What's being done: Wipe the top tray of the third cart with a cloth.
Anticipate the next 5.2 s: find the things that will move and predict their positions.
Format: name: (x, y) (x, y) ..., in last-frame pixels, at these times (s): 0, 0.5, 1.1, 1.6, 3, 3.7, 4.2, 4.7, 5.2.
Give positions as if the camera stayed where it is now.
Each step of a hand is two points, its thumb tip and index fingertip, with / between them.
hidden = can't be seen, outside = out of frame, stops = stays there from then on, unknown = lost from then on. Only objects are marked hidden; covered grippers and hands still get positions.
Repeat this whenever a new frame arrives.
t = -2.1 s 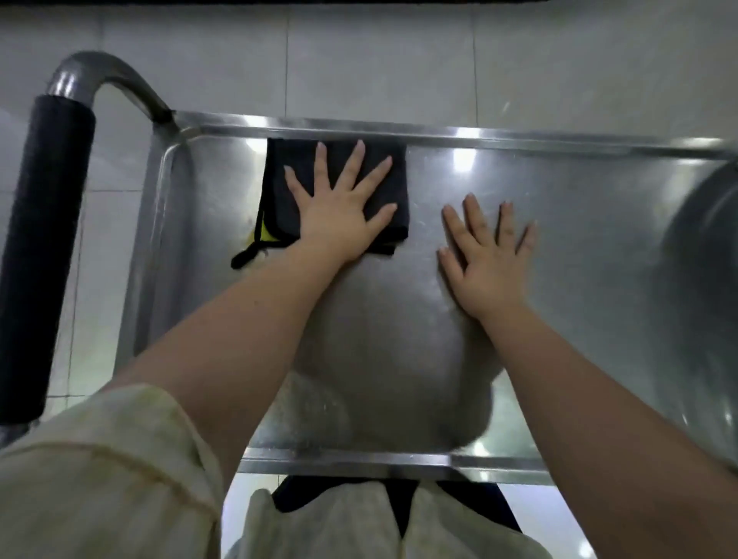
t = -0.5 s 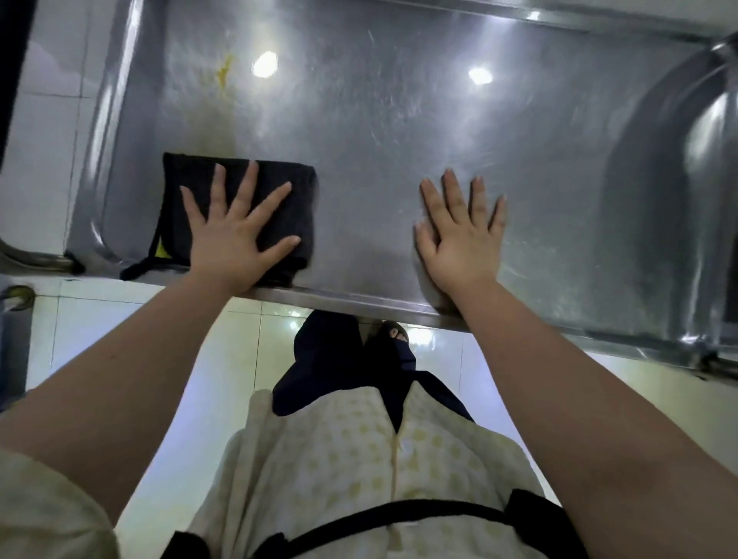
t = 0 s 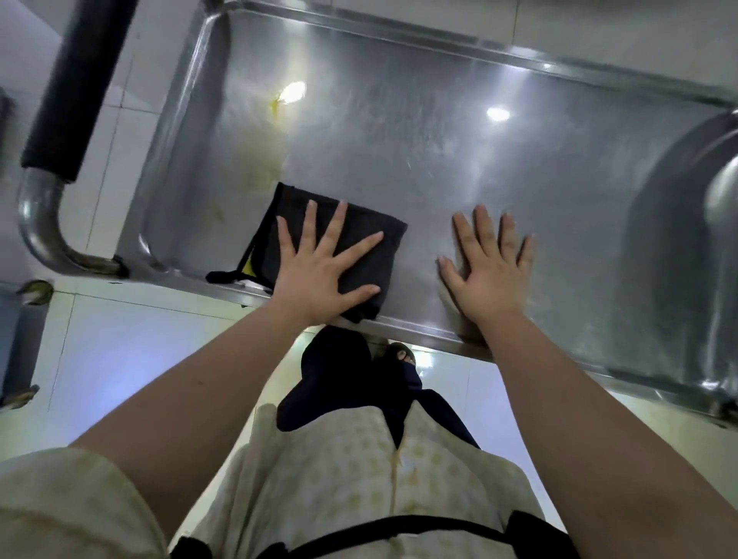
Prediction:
dark gray cloth with yellow underside: (326, 251) (254, 235) (263, 104) (246, 206) (291, 127) (341, 242) (343, 162) (340, 254) (306, 245)
left hand: (374, 282)/(373, 227) (307, 254)/(297, 203) (312, 125)/(305, 74) (296, 234)/(292, 185) (343, 147)/(336, 100) (386, 276)/(388, 222) (400, 184)/(388, 133) (390, 279)/(382, 229) (362, 268)/(348, 214)
right hand: (444, 259)/(460, 216) (350, 163)/(363, 128) (346, 153)/(360, 119) (347, 154)/(361, 116) (425, 161)/(447, 126) (431, 159)/(451, 126) (424, 233)/(441, 200) stops

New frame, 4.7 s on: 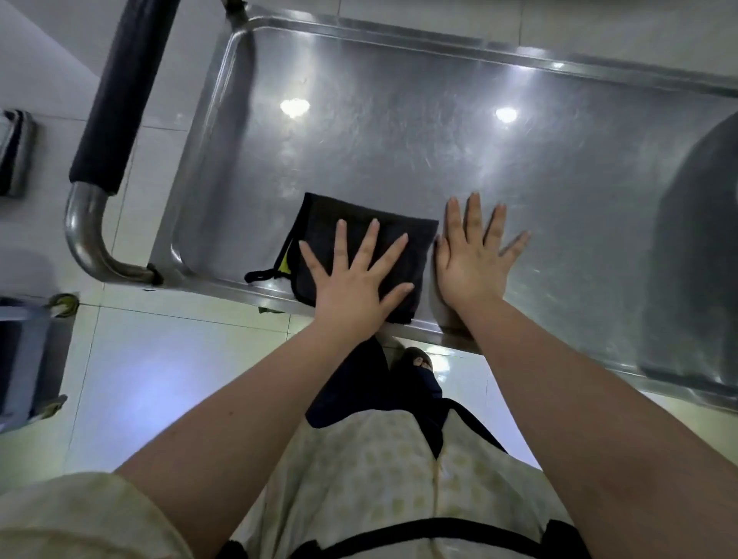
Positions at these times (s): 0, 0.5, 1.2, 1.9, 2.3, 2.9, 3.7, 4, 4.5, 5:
dark gray cloth with yellow underside: (360, 258) (326, 250) (340, 249) (275, 271) (270, 254) (288, 60) (286, 225) (332, 266) (448, 297) (461, 314)
left hand: (410, 281)/(400, 232) (381, 271)/(366, 219) (390, 270)/(375, 216) (342, 286)/(317, 235) (327, 269)/(307, 216) (342, 80)/(332, 31) (349, 248)/(328, 192) (400, 288)/(375, 229) (453, 277)/(447, 244) (448, 268)/(446, 258)
right hand: (443, 235)/(457, 201) (441, 236)/(455, 201) (441, 236)/(454, 202) (434, 236)/(450, 202) (359, 183)/(367, 147) (358, 179)/(369, 144) (452, 252)/(461, 213) (516, 292)/(538, 257) (513, 265)/(521, 229) (496, 284)/(500, 277)

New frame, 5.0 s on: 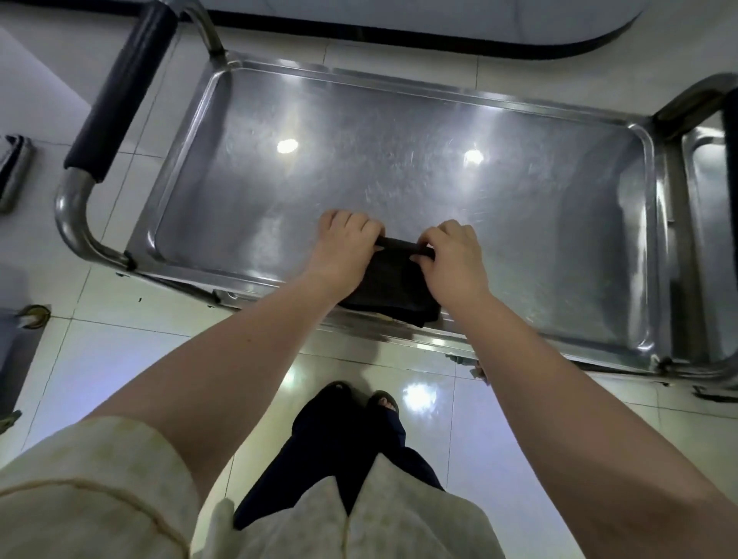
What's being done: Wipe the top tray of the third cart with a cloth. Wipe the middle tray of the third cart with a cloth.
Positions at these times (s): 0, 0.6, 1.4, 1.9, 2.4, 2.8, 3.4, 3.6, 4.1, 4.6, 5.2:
dark gray cloth with yellow underside: (390, 279) (371, 351) (421, 388) (447, 320) (454, 287) (450, 284) (454, 317) (444, 322) (493, 327) (501, 256) (468, 275)
left hand: (377, 237)/(377, 232) (336, 342)/(338, 334) (406, 378)/(403, 367) (411, 267)/(415, 247) (411, 259)/(415, 239) (410, 259)/(414, 239) (409, 260)/(414, 241) (407, 261)/(411, 241) (420, 257)/(420, 235) (421, 257)/(423, 235) (413, 252)/(418, 233)
right hand: (418, 253)/(422, 247) (417, 361)/(406, 346) (444, 388)/(443, 379) (424, 313)/(435, 289) (431, 279)/(444, 256) (425, 277)/(437, 253) (430, 308)/(447, 285) (426, 319)/(436, 292) (469, 316)/(485, 297) (474, 245)/(491, 228) (445, 264)/(459, 244)

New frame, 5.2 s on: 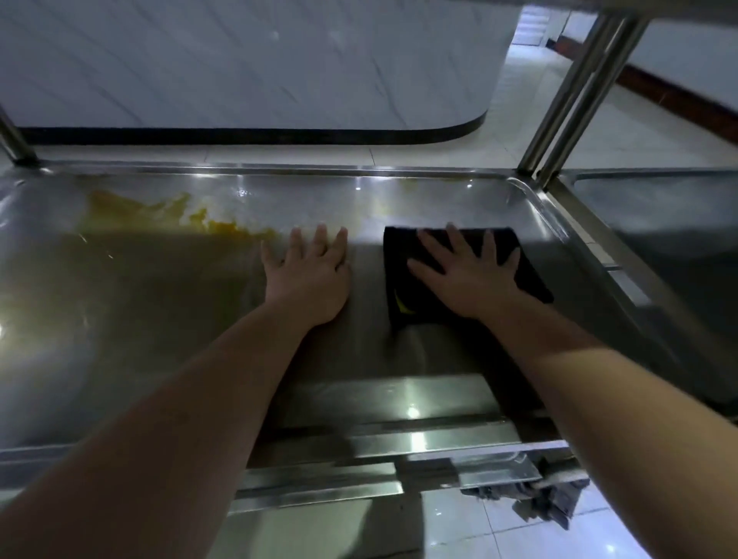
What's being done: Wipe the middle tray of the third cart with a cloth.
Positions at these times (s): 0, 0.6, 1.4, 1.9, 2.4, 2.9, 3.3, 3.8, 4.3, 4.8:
dark gray cloth with yellow underside: (461, 274) (443, 386) (358, 255) (348, 223) (326, 364) (329, 361) (179, 305) (162, 362) (211, 220) (120, 345)
left hand: (342, 258)/(343, 223) (331, 244)/(333, 216) (261, 238)/(269, 211) (254, 236)/(255, 196) (262, 236)/(263, 214) (403, 381)/(382, 313) (243, 316)/(235, 262) (229, 384)/(234, 305) (261, 228)/(255, 192) (179, 365)/(194, 292)
right hand: (411, 260)/(422, 226) (385, 393)/(392, 324) (304, 252)/(321, 218) (298, 215)/(319, 189) (255, 373)/(279, 311) (407, 303)/(408, 276) (380, 319)/(397, 278) (282, 271)/(297, 238) (287, 272)/(301, 237) (274, 263)/(294, 232)

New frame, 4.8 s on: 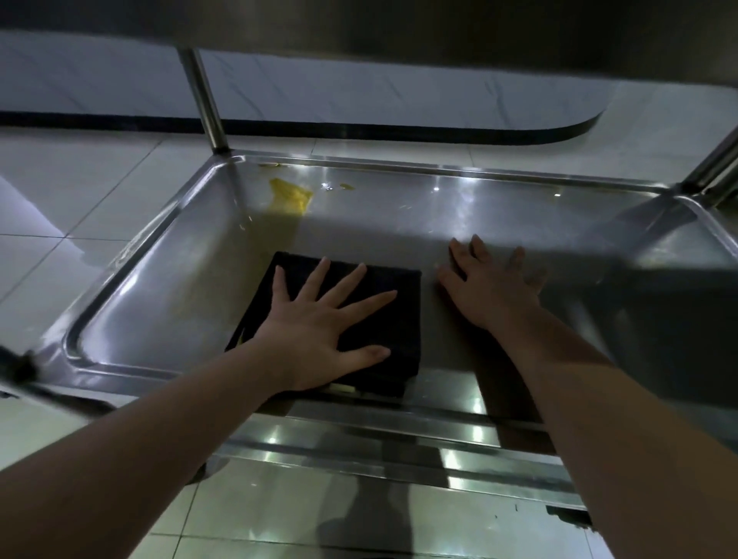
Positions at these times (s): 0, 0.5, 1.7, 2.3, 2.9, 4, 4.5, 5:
dark gray cloth with yellow underside: (334, 323) (314, 242) (238, 258) (197, 303) (234, 214) (256, 358) (506, 354) (603, 351)
left hand: (384, 347)/(390, 283) (356, 254)/(356, 215) (279, 267)/(278, 223) (238, 320)/(249, 263) (276, 220)/(272, 187) (322, 384)/(316, 311) (551, 337)/(532, 293) (469, 299)/(460, 263)
right hand: (437, 263)/(451, 235) (400, 275)/(412, 236) (325, 256)/(334, 225) (329, 251)/(337, 222) (326, 256)/(334, 225) (549, 358)/(557, 318) (611, 317)/(603, 291) (581, 354)/(573, 301)

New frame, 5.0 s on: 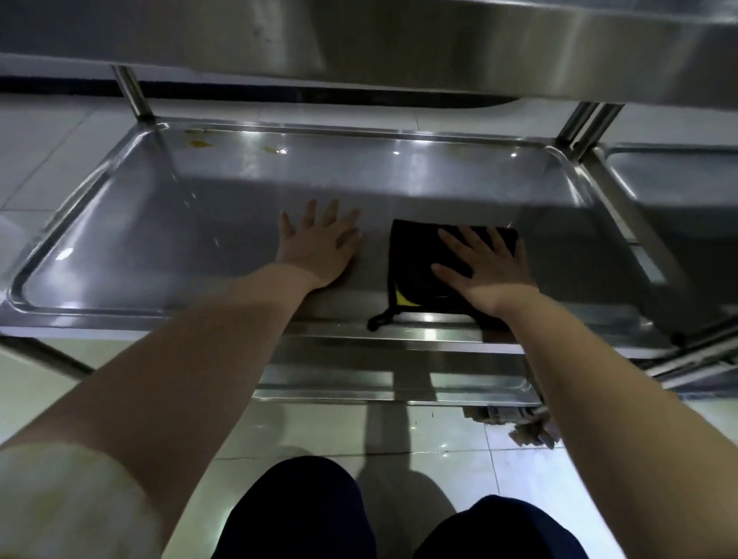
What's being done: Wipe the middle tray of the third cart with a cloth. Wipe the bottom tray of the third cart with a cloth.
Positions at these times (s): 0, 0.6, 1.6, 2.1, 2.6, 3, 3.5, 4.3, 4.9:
dark gray cloth with yellow underside: (455, 267) (423, 280) (512, 227) (517, 257) (514, 289) (559, 295) (494, 467) (461, 367) (446, 315)
left hand: (358, 234)/(355, 207) (358, 240)/(357, 212) (440, 227)/(439, 199) (438, 227)/(439, 199) (484, 238)/(468, 235) (516, 244)/(516, 234) (448, 434)/(457, 428) (400, 341)/(398, 318) (393, 338)/(397, 316)
right hand: (435, 268)/(441, 233) (392, 285)/(401, 246) (488, 224)/(495, 194) (496, 260)/(499, 224) (550, 262)/(551, 248) (646, 285)/(646, 265) (548, 453)/(546, 450) (438, 372)/(440, 346) (424, 319)/(429, 297)

